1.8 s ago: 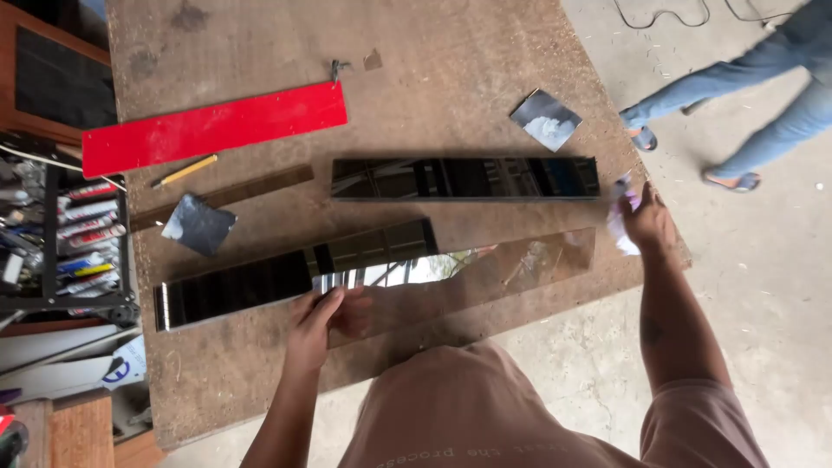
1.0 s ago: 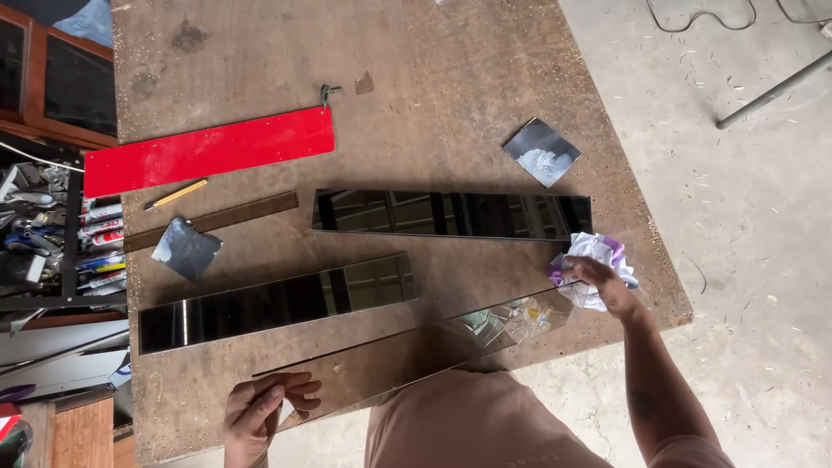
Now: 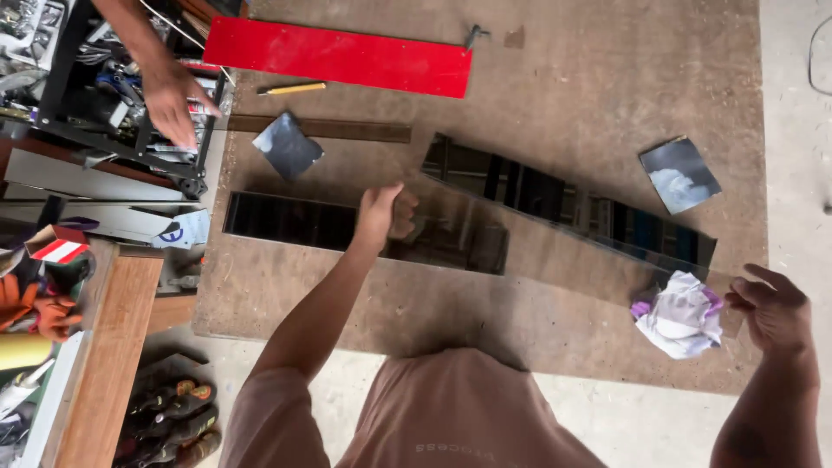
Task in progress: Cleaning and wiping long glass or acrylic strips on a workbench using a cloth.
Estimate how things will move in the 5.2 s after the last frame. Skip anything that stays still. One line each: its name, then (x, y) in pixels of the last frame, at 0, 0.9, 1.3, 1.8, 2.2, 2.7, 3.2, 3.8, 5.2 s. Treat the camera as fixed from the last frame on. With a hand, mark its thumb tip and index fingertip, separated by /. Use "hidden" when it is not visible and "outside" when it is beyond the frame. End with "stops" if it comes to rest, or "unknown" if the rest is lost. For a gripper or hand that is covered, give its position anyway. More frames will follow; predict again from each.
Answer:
long tinted glass strip: (559, 257) (552, 193) (556, 198) (558, 200) (570, 202) (572, 209) (556, 211) (548, 201) (561, 196)
left hand: (402, 183)/(416, 206) (413, 121)/(404, 120) (417, 128)/(406, 122) (432, 116)/(424, 104) (441, 190)/(485, 143) (446, 191)/(485, 146) outside (429, 137)/(417, 133) (242, 203)/(224, 194)
right hand: (736, 281)/(743, 265) (691, 207)/(705, 200) (688, 208)/(709, 203) (680, 209)/(745, 195) (567, 234)/(582, 161) (574, 242)/(571, 177) (733, 211)/(784, 223) (723, 214)/(703, 239) (470, 265)/(519, 213)

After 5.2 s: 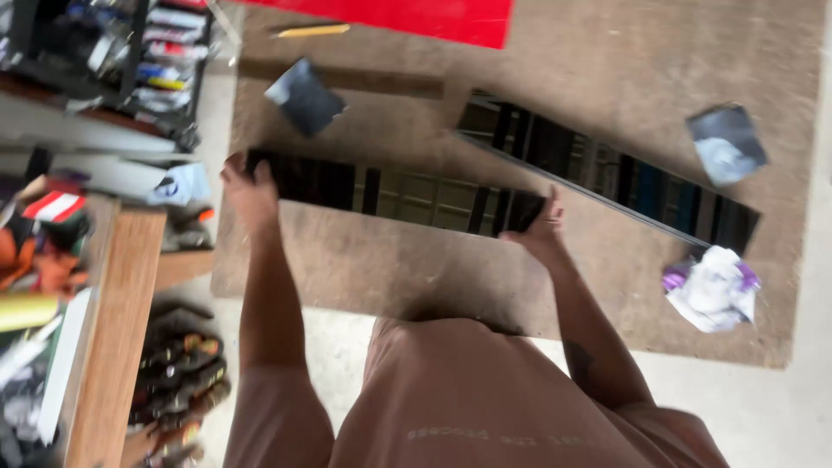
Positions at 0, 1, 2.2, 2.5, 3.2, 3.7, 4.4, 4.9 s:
long tinted glass strip: (394, 195) (422, 221) (479, 288) (485, 283) (500, 272) (468, 267) (460, 266) (481, 269)
white and purple cloth: (711, 289) (711, 289) (711, 289) (719, 280) (467, 267) (378, 257) (421, 266) (513, 260)
left hand: (261, 165)/(241, 154) (240, 190)/(246, 189) (335, 305)/(348, 281) unknown
right hand: (500, 238)/(555, 185) (603, 213)/(611, 203) (653, 259)/(659, 267) (689, 268)/(725, 269) (467, 276)/(490, 252) (361, 287)/(379, 240) (400, 300)/(418, 246) (477, 276)/(507, 242)

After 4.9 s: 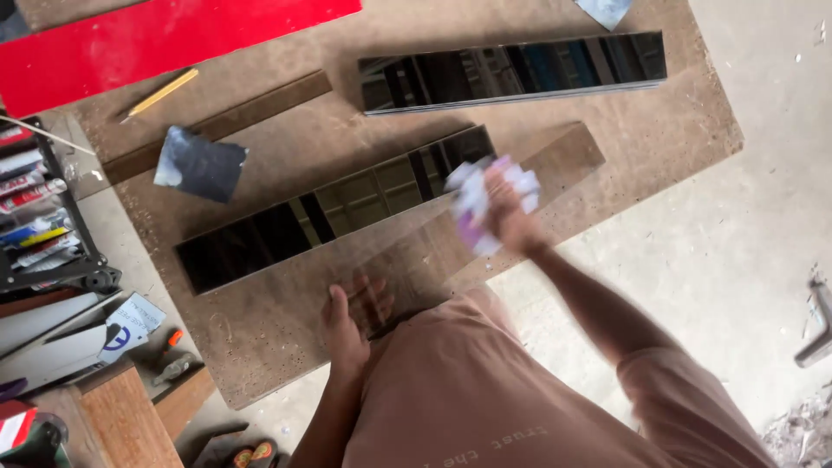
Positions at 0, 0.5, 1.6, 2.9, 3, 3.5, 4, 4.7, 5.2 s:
long tinted glass strip: (471, 227) (469, 226) (459, 233) (488, 251) (500, 248) (505, 247) (489, 214) (530, 228) (547, 220)
white and purple cloth: (490, 202) (568, 150) (552, 174) (467, 272) (479, 267) (511, 234) (511, 172) (560, 173) (439, 288)
left hand: (335, 281)/(363, 276) (331, 293)/(355, 299) (313, 299)/(350, 294) (317, 339)/(369, 319) (335, 390)/(327, 314) (421, 338)/(426, 309) (385, 315)/(396, 302) (405, 268)/(418, 272) (359, 273)/(426, 261)
right hand: (467, 235)/(475, 188) (546, 159)/(559, 135) (521, 179)/(548, 152) (480, 282)/(447, 273) (494, 276)/(460, 265) (501, 243)/(477, 215) (514, 187)/(511, 166) (554, 189)/(552, 165) (442, 336)/(421, 291)

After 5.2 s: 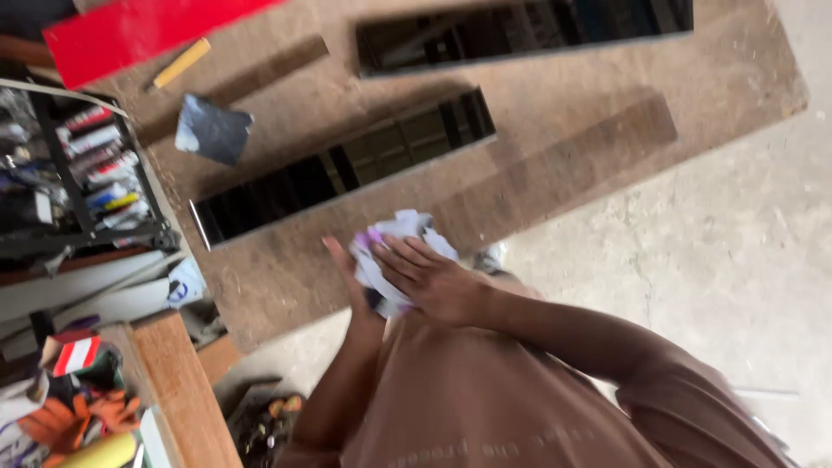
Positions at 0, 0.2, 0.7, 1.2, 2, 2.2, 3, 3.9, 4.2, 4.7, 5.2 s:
long tinted glass strip: (520, 195) (514, 197) (523, 209) (515, 201) (502, 202) (499, 204) (518, 187) (491, 204) (513, 199) (505, 187) (445, 107)
white and purple cloth: (400, 260) (470, 217) (420, 274) (495, 216) (611, 131) (619, 137) (534, 182) (743, 97) (674, 70) stops
left hand: (329, 244)/(395, 235) (325, 251)/(399, 234) (364, 245)/(390, 244) (358, 241)/(395, 245) (348, 251)/(391, 256) (341, 251)/(387, 257) (327, 245)/(391, 242) (364, 224)/(388, 226) (360, 219)/(374, 224) (346, 208)/(383, 221) (274, 117)/(312, 116)
right hand: (402, 308)/(386, 264) (436, 270)/(434, 223) (415, 311)/(401, 264) (503, 244)/(504, 188) (610, 135)/(634, 107) (606, 141)/(628, 114) (510, 212)/(526, 171) (749, 108)/(743, 112) (673, 61)/(704, 23) (557, 144)/(568, 148) (530, 52)/(545, 49)

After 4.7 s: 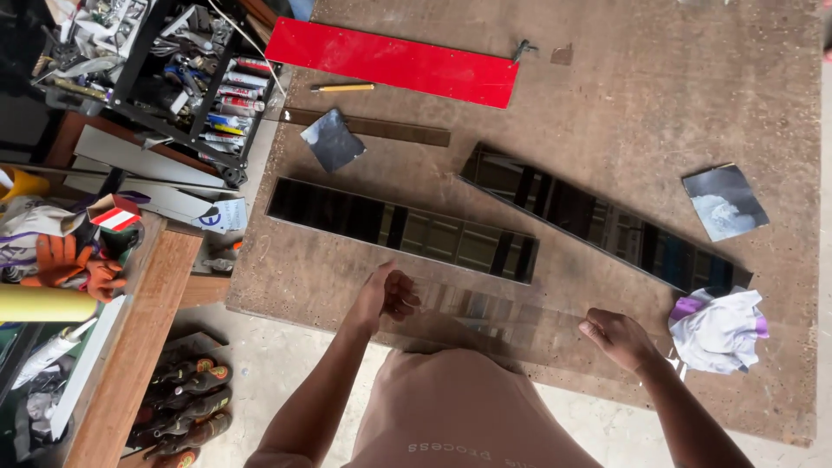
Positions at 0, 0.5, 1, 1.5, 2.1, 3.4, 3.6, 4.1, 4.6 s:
long tinted glass strip: (520, 328) (518, 236) (573, 195) (576, 199) (583, 213) (610, 229) (614, 224) (595, 207) (595, 224)
white and purple cloth: (718, 330) (718, 330) (718, 330) (718, 330) (687, 347) (629, 332) stops
left hand: (392, 259)/(412, 287) (391, 164)/(417, 179) (454, 119)/(451, 130) (457, 127)/(452, 135) (464, 119)/(461, 131) (475, 198)/(518, 159) (475, 193)/(520, 159) (491, 174)/(508, 131) (457, 144)/(466, 130)
right hand: (583, 323)/(591, 332) (604, 243)/(618, 248) (614, 194)/(629, 208) (622, 195)/(643, 199) (699, 345)/(710, 354) (640, 298)/(659, 226) (648, 280)/(663, 217) (663, 262)/(696, 237) (726, 253)/(760, 273)

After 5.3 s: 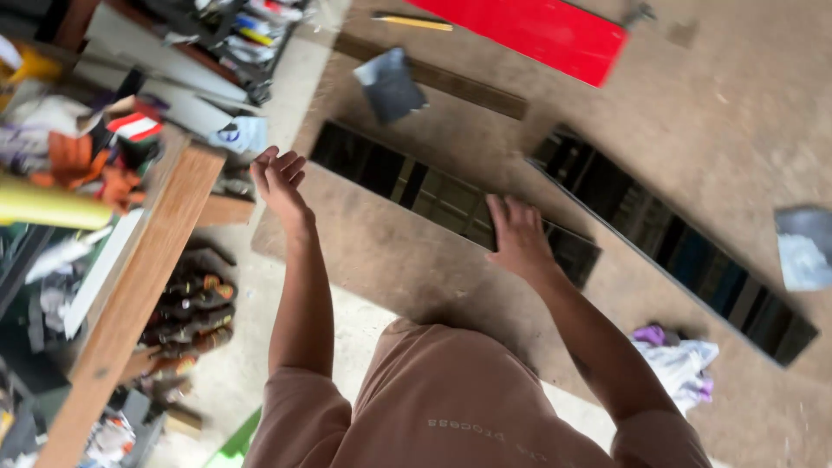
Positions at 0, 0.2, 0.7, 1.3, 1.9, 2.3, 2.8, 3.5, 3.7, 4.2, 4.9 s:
long tinted glass strip: (452, 204) (449, 204) (421, 204) (466, 221) (444, 312) (442, 322) (463, 316) (448, 326) (447, 322) (444, 327) (454, 325)
white and purple cloth: (676, 365) (676, 365) (676, 365) (676, 365) (676, 365) (659, 363) (650, 371) (489, 336) (330, 298) (360, 306) (510, 336)
left hand: (276, 160)/(277, 151) (228, 203)/(229, 193) (259, 158)/(262, 151) (319, 151)/(321, 147) (304, 262)/(325, 275) (296, 283)/(316, 293) (287, 259)/(321, 300) (297, 260)/(340, 274) (283, 256)/(343, 266) (288, 254)/(350, 266) (321, 266)/(338, 291)
right hand: (489, 261)/(491, 196) (490, 256)/(495, 194) (492, 264)/(499, 192) (496, 287)/(501, 208) (518, 368)/(520, 298) (629, 363)/(662, 343) (625, 369)/(649, 367) (427, 332)/(460, 311) (281, 356)/(311, 294) (298, 347)/(333, 290) (466, 328)/(492, 306)

